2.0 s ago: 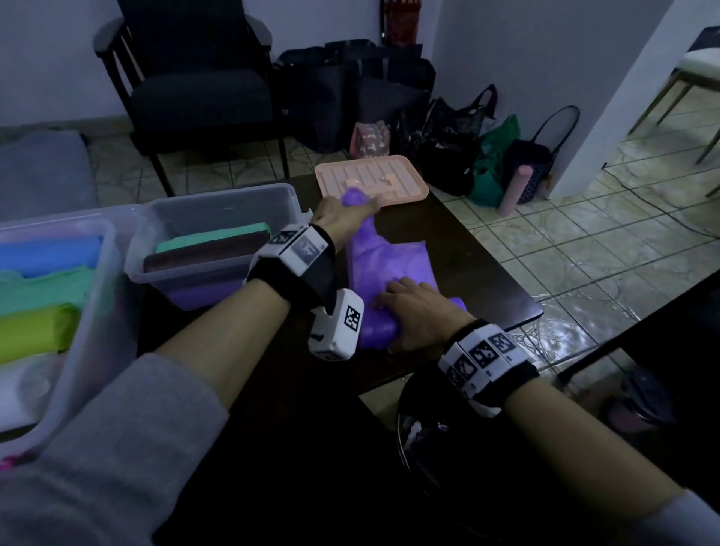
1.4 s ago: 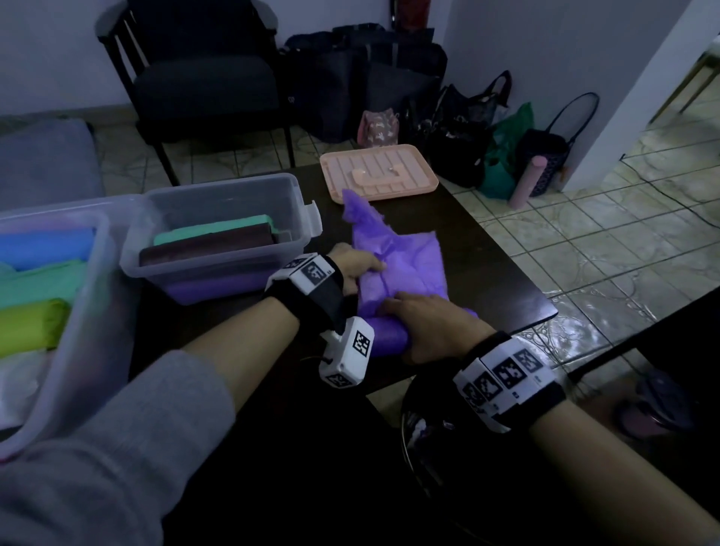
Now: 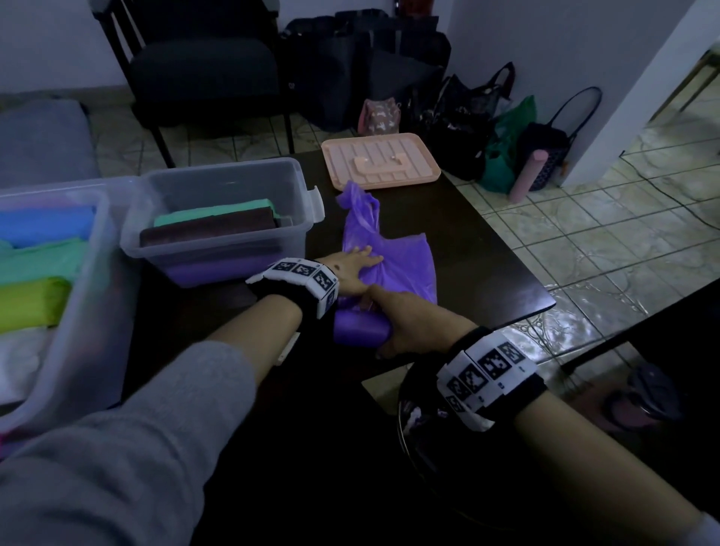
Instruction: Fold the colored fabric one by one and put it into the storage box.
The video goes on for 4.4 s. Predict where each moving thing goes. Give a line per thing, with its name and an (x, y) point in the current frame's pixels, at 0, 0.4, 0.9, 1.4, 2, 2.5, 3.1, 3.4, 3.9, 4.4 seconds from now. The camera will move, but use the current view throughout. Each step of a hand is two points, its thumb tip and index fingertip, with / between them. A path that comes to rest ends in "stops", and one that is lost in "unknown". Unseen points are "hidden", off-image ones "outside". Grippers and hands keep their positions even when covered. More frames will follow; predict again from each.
purple fabric: (386, 281) (382, 282) (381, 277) (384, 268) (365, 277) (364, 291) (367, 313) (372, 320) (371, 319) (375, 312)
left hand: (376, 288)/(377, 253) (371, 288)/(373, 274) (364, 310)/(367, 283) (356, 307)/(370, 271) (352, 312)/(360, 279) (351, 295)/(353, 286) (343, 224)/(345, 225) (362, 198)/(364, 184) (348, 268)/(364, 241) (364, 335)/(364, 301)
right hand: (376, 355)/(361, 308) (373, 340)/(364, 298) (367, 320)/(371, 281) (377, 309)/(377, 267) (357, 312)/(366, 281) (363, 321)/(357, 286) (382, 346)/(365, 316) (382, 345)/(364, 316) (380, 344)/(364, 318) (370, 323)/(372, 308)

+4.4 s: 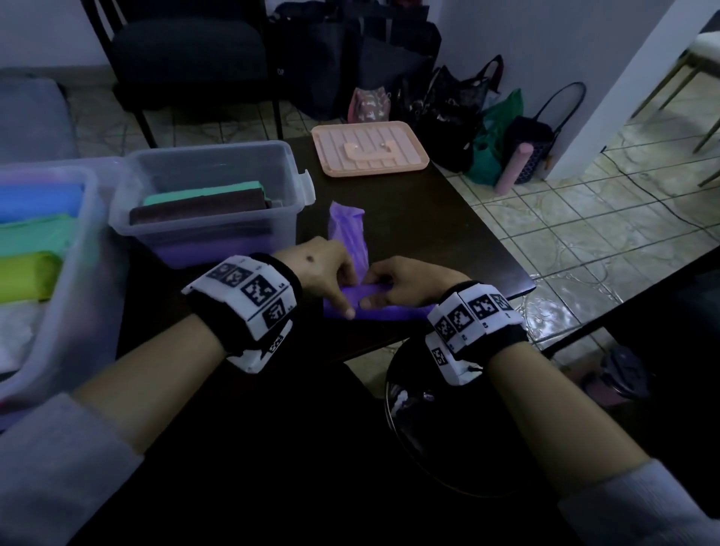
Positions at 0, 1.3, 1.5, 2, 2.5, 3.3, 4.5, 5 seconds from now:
purple fabric: (364, 293) (338, 272) (336, 278) (340, 293) (307, 290) (215, 167) (214, 168) (207, 184)
left hand: (354, 313)/(354, 282) (321, 285)/(330, 255) (317, 301)/(327, 270) (305, 291)/(310, 273) (225, 232)/(187, 247) (150, 253)/(129, 242) (149, 250)/(137, 244) (160, 238)/(146, 240)
right hand: (359, 302)/(361, 289) (334, 303)/(344, 272) (331, 293)/(337, 278) (314, 288)/(327, 272) (284, 319)/(303, 285) (154, 204)/(160, 146) (179, 186)/(147, 157) (201, 212)/(200, 191)

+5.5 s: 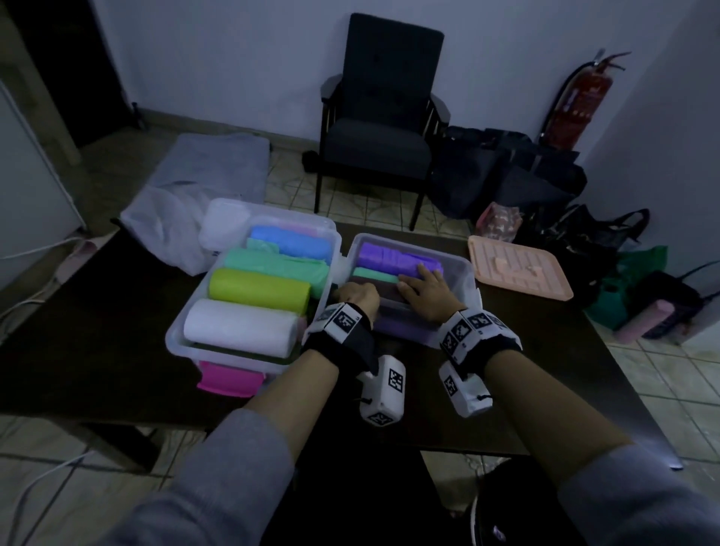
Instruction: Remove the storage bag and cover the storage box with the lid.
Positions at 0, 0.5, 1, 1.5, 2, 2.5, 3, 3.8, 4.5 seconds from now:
white translucent storage bag: (169, 225) (169, 225) (194, 216) (192, 228) (190, 217) (208, 155) (267, 157) (542, 317) (562, 545)
left hand: (367, 284)/(366, 288) (253, 146)/(263, 156) (220, 203)/(208, 208) (207, 222)/(213, 223) (207, 227)/(217, 222) (206, 234)/(212, 234) (220, 200)/(209, 201) (494, 359)/(501, 329) (485, 416)/(466, 376)
right hand: (403, 285)/(400, 276) (316, 179)/(318, 187) (239, 176)/(246, 172) (214, 203)/(233, 208) (213, 196)/(223, 201) (251, 146)/(257, 152) (308, 154)/(310, 155) (598, 374)/(600, 359) outside

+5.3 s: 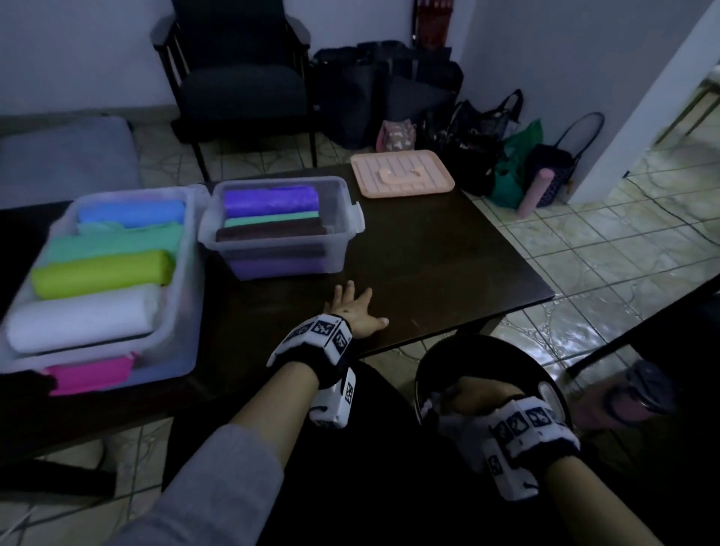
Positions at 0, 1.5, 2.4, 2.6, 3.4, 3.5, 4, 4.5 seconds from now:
clear lid with pink handle: hidden (151, 199) (76, 157) (18, 132) (133, 274) (134, 276) (94, 257) (92, 244)
large clear storage box with pink latches: (103, 287) (103, 287) (103, 287) (103, 287) (103, 287) (147, 301) (111, 285) (98, 270)
left hand: (386, 320)/(366, 294) (93, 202)/(109, 203) (39, 232)/(51, 235) outside (50, 304)/(21, 320) (49, 305)/(16, 337) outside (13, 215)/(5, 227)
right hand: (440, 409)/(439, 404) (167, 201)/(149, 178) (127, 135)/(121, 130) (127, 125)/(96, 117) (146, 196)/(149, 199) (148, 198)/(156, 189) (151, 211)/(184, 212) (167, 222)/(212, 206)

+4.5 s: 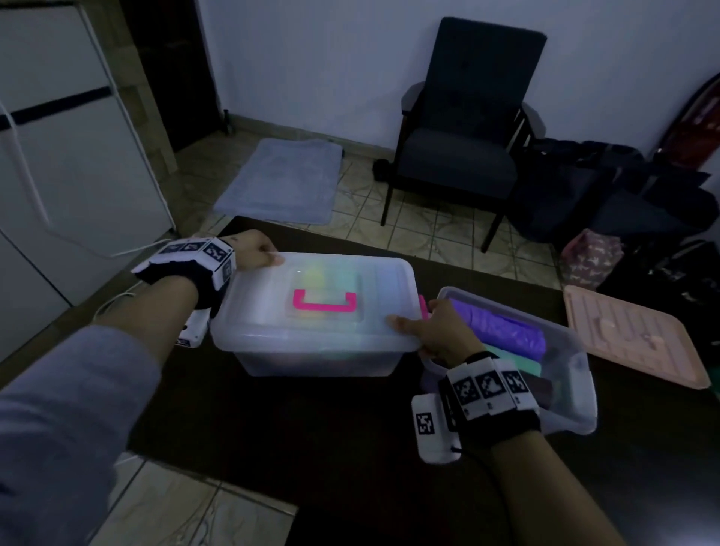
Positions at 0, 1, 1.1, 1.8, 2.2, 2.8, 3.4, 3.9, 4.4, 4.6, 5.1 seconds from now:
clear lid with pink handle: (318, 298) (326, 293) (322, 292) (318, 298) (322, 298) (323, 297) (324, 298) (325, 297) (334, 294) stops
small clear storage box: (512, 360) (540, 358) (543, 357) (540, 352) stops
left hand: (283, 259)/(270, 259) (391, 301)/(370, 268) (389, 302)/(368, 268) (370, 287)/(349, 262) (370, 288)/(353, 261) (348, 282)/(320, 251) (349, 285)/(322, 252) (346, 283)/(320, 251) (250, 280)/(199, 291) (253, 283)/(222, 316) (250, 270)/(230, 276)
right hand: (391, 316)/(427, 306) (477, 321)/(480, 304) (480, 320)/(484, 304) (397, 300)/(445, 289) (399, 297)/(418, 302) (408, 286)/(444, 284) (400, 286)/(418, 295) (399, 288)/(414, 266) (291, 289)/(312, 256) (284, 293)/(311, 258) (282, 287)/(312, 251)

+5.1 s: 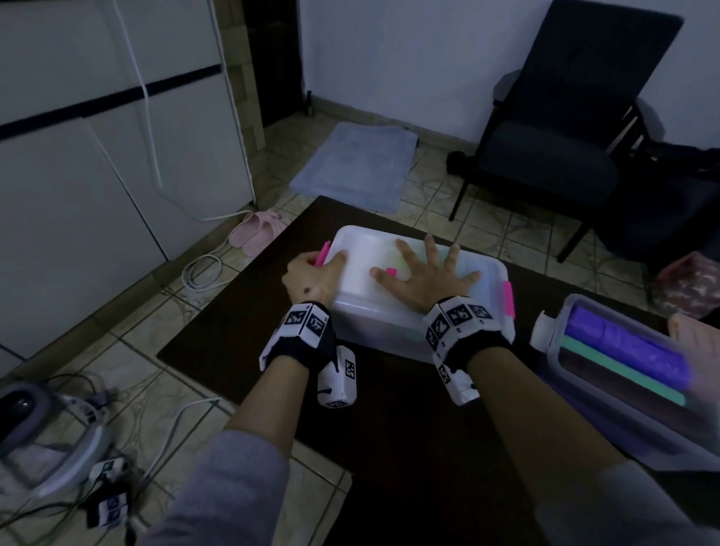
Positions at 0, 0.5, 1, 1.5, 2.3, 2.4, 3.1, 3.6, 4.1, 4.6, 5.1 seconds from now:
clear lid with pink handle: (414, 281) (414, 275) (402, 275) (388, 270) stops
peach lid with white handle: (698, 340) (698, 340) (698, 340) (698, 340) outside outside outside (683, 390) (682, 389) (686, 387) (677, 384)
small clear storage box: (632, 383) (632, 383) (632, 383) (632, 383) (632, 383) (632, 383) (632, 383) (632, 383) (615, 417) stops
left hand: (342, 250)/(321, 253) (342, 240)/(328, 232) (384, 244)/(383, 220) (707, 403)/(680, 348) (698, 388)/(667, 337) (700, 388)/(666, 337) (681, 380)/(654, 321) (556, 330)/(562, 344) (560, 347)/(555, 333) (666, 385)/(657, 342) (664, 386)/(653, 342)
right hand: (372, 270)/(401, 238) (374, 258)/(404, 231) (496, 257)/(499, 246) outside unknown

